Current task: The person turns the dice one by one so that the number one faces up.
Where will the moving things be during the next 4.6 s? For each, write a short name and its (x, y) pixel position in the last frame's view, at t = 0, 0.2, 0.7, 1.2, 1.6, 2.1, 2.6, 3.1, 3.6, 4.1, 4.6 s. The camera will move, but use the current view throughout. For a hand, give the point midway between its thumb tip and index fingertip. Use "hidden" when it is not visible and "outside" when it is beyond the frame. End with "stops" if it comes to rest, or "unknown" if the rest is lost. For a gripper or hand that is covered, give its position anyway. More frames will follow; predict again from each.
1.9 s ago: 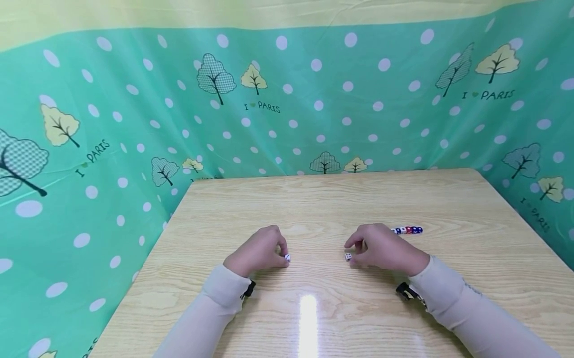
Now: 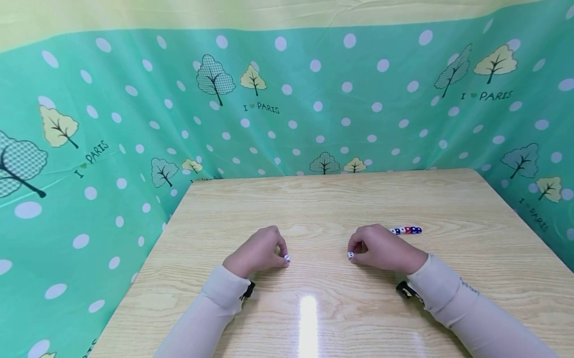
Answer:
white die: (351, 256) (351, 255) (352, 257) (349, 256) (348, 255) (350, 253) (350, 255) (350, 255) (358, 241) (371, 229) (379, 223)
right hand: (349, 260) (347, 259) (348, 262) (345, 260) (345, 258) (348, 258) (349, 259) (347, 258) (356, 246) (371, 232) (378, 226)

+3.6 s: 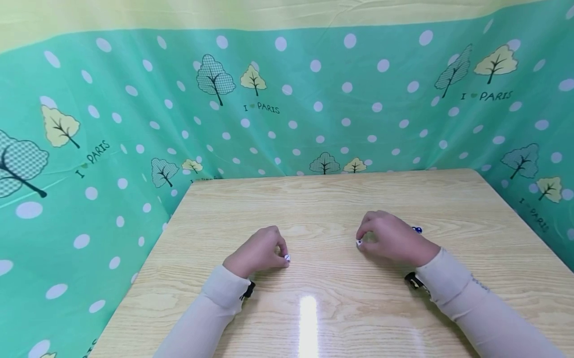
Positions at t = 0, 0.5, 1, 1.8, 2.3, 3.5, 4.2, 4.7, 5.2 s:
white die: (359, 242) (372, 230) (380, 224) (381, 233) stops
right hand: (357, 247) (372, 233) (379, 227) (381, 236) (380, 235) (415, 234) stops

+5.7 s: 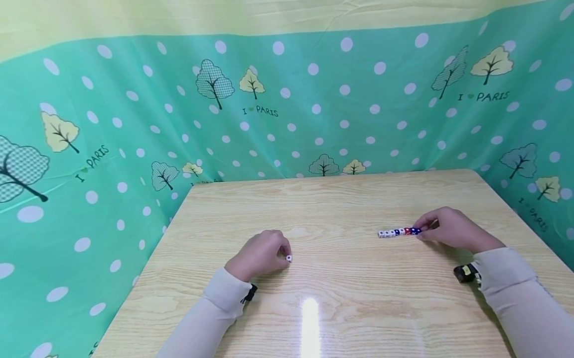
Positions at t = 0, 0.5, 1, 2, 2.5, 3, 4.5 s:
white die: (289, 259) (289, 257) (300, 246) (332, 241) (345, 238) (354, 236) (375, 234)
left hand: (284, 263) (285, 263) (297, 252) (329, 244) (341, 244) (351, 242) (373, 240)

